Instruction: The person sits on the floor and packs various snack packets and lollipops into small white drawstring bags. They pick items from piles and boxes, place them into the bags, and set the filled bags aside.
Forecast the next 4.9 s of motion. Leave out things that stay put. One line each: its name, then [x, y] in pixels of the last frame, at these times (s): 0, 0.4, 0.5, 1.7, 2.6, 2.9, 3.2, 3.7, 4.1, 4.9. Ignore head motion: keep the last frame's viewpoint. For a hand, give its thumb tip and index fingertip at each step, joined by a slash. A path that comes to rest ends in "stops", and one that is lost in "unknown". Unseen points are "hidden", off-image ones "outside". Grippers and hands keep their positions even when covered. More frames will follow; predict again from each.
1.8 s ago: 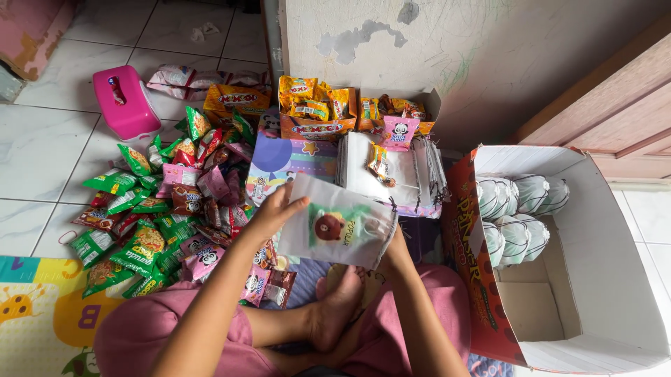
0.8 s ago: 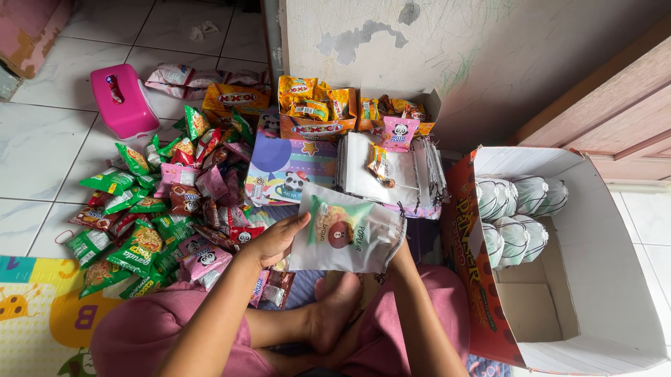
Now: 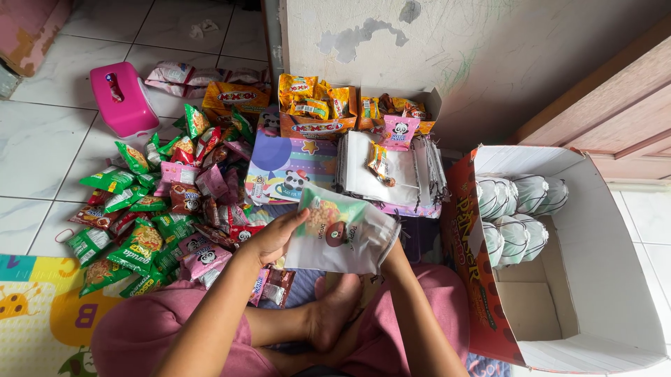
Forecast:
white drawstring bag with bear print: [341, 230] [339, 228] [338, 226] [320, 213] [336, 230] [337, 231] [336, 231] [335, 224] [333, 235] [347, 266]
green Garuda Rosta packet: [330, 217] [325, 212] [321, 210] [299, 199] [319, 213] [320, 213] [318, 213] [313, 210] [319, 232] [331, 275]
yellow Momogi snack packet: [379, 163] [379, 163] [379, 163] [386, 158] [329, 247] [321, 253] [311, 252] [313, 249] [316, 247] [321, 243]
left hand: [308, 210]/[319, 211] [316, 220]/[320, 213] [307, 215]/[311, 211] [292, 205]/[293, 207] [302, 210]/[310, 215] [302, 212]/[312, 215] [303, 215]/[311, 214] [304, 217]/[312, 214] [284, 227]/[319, 243] [308, 247]/[327, 246]
right hand: [382, 236]/[376, 225] [376, 211]/[370, 200] [378, 209]/[372, 199] [404, 156]/[399, 152] [364, 222]/[357, 219] [366, 227]/[357, 225] [364, 226]/[352, 226] [384, 203]/[369, 197] [361, 241]/[349, 235] [406, 139]/[409, 113]

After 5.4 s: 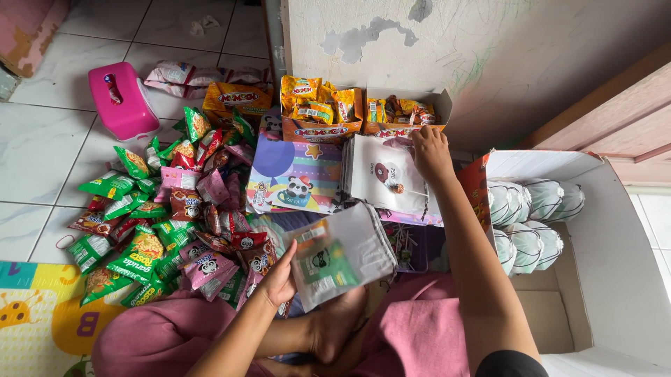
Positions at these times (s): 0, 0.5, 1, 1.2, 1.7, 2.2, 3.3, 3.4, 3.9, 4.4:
white drawstring bag with bear print: [340, 254] [342, 229] [348, 244] [357, 249] [359, 249] [359, 248] [336, 219] [333, 218] [337, 219] [343, 228]
green Garuda Rosta packet: [325, 269] [326, 243] [325, 254] [322, 259] hidden hidden hidden hidden hidden hidden
yellow Momogi snack packet: [311, 235] [312, 207] [313, 220] hidden hidden hidden hidden hidden hidden hidden
pink Hello Panda packet: [403, 169] [402, 202] [369, 232] [358, 243] [342, 246] [336, 244] [307, 220] [304, 219] [310, 219] [321, 224]
brown lollipop with white stick: [397, 188] [397, 188] [397, 188] [397, 188] [397, 188] [397, 188] [399, 186] [400, 185] [411, 178] hidden
left hand: [295, 239]/[316, 240] [287, 208]/[315, 214] [302, 213]/[325, 218] [311, 216]/[332, 222] [309, 209]/[329, 216] [320, 218]/[329, 210] [297, 213]/[302, 216] [295, 210]/[300, 219] [297, 210]/[302, 221] [313, 212]/[318, 214]
right hand: [411, 150]/[414, 139] [405, 201]/[402, 196] [382, 234]/[376, 224] [378, 255]/[369, 233] [375, 250]/[367, 234] [380, 250]/[372, 239] [396, 195]/[396, 180] [401, 193]/[402, 183] [415, 185]/[411, 176] [374, 233]/[364, 227]

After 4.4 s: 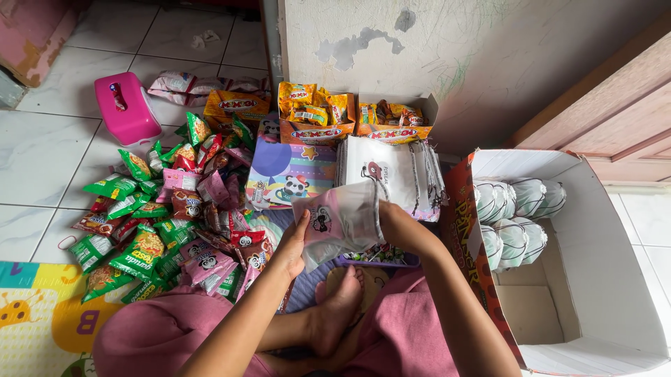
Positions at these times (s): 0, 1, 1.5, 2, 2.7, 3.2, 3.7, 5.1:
white drawstring bag with bear print: [339, 221] [340, 221] [345, 223] [336, 212] [315, 171] [302, 192] [306, 185] [302, 185]
green Garuda Rosta packet: hidden hidden hidden [336, 222] [319, 194] [310, 178] [317, 171] [311, 173]
left hand: [310, 206]/[315, 210] [306, 207]/[314, 212] [314, 209]/[319, 211] [302, 206]/[307, 206] [280, 199]/[245, 163] [291, 244]/[304, 202] [291, 226]/[299, 195] [243, 221]/[252, 189]
right hand: [368, 223]/[358, 219] [361, 226]/[354, 224] [369, 241]/[356, 241] [359, 225]/[385, 178] [349, 192]/[331, 188] [332, 222]/[312, 199] [323, 220]/[310, 202] [362, 224]/[357, 211]

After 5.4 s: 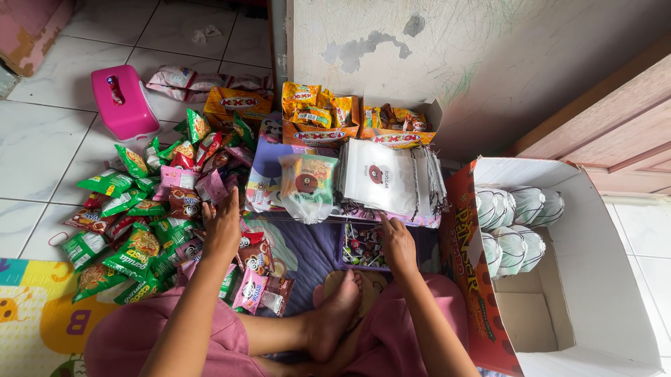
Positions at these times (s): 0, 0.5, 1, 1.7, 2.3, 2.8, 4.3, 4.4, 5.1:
white drawstring bag with bear print: [307, 187] [307, 187] [306, 182] [305, 181] [304, 179] [404, 247] [553, 253] stops
left hand: [226, 224]/[234, 191] [233, 235]/[248, 199] [263, 245]/[272, 222] [297, 269]/[307, 267] [293, 275]/[298, 263] [273, 237]/[275, 215] [299, 235]/[302, 203] [297, 235]/[301, 202] [289, 239]/[294, 207]
right hand: [385, 229]/[381, 215] [366, 237]/[360, 218] [308, 219]/[289, 195] [306, 216]/[289, 192] [306, 209]/[290, 186] [428, 231]/[423, 232] [575, 232]/[589, 227] [563, 214]/[574, 201] [416, 226]/[410, 208]

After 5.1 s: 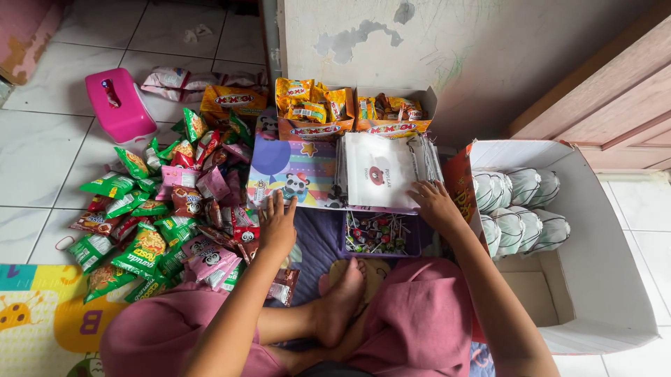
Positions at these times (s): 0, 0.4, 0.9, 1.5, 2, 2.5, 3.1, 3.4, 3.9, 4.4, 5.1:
white drawstring bag with bear print: [381, 173] [361, 165] [305, 186] [297, 169] [295, 165] [299, 171] stops
green Garuda Rosta packet: [239, 128] [239, 128] [239, 128] [239, 128] [233, 122] [224, 138] [299, 209] [313, 215] [320, 214] [325, 218] [325, 217]
left hand: [291, 228]/[294, 197] [290, 228]/[294, 197] [288, 234]/[288, 211] [225, 192]/[231, 184] [248, 125]/[239, 116] [218, 141]/[211, 133] [271, 202]/[277, 192] [313, 216]/[300, 199] [324, 217]/[316, 210] [328, 222]/[321, 223] [319, 220]/[320, 223]
right hand: [413, 209]/[407, 193] [384, 189]/[381, 186] [279, 199]/[282, 198] [289, 199]/[283, 180] [282, 193]/[281, 178] [301, 176]/[292, 167] [313, 207]/[322, 170] [323, 197]/[320, 183] [327, 192]/[328, 192] [327, 196]/[323, 190] [328, 189]/[319, 194]

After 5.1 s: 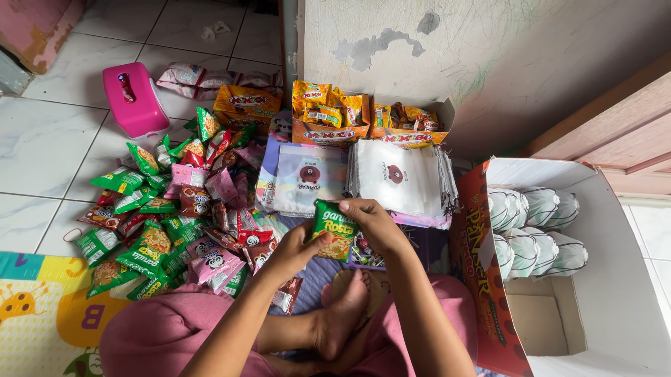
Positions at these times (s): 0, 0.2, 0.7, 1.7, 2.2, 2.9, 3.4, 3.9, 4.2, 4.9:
green Garuda Rosta packet: [334, 229] [326, 226] [328, 215] [349, 213] [370, 198] [414, 152] [412, 161] stops
brown Hello Panda packet: [261, 254] [261, 254] [261, 254] [261, 254] [261, 254] [261, 254] [267, 255] [296, 244] [328, 245] [332, 241]
left hand: [329, 234]/[330, 236] [324, 223]/[318, 222] [320, 210]/[314, 207] [344, 213]/[335, 212] [339, 213]/[333, 198] [244, 219]/[240, 204] [267, 257]/[263, 244] [293, 252]/[284, 235] [335, 241]/[329, 229] [327, 231]/[328, 241]
right hand: [340, 202]/[330, 206] [346, 189]/[338, 173] [345, 200]/[339, 210] [365, 198]/[365, 208] [375, 195]/[379, 190] [419, 144]/[439, 136] [436, 218]/[434, 205] [354, 243]/[357, 223] [342, 244]/[341, 236] [350, 233]/[349, 238]

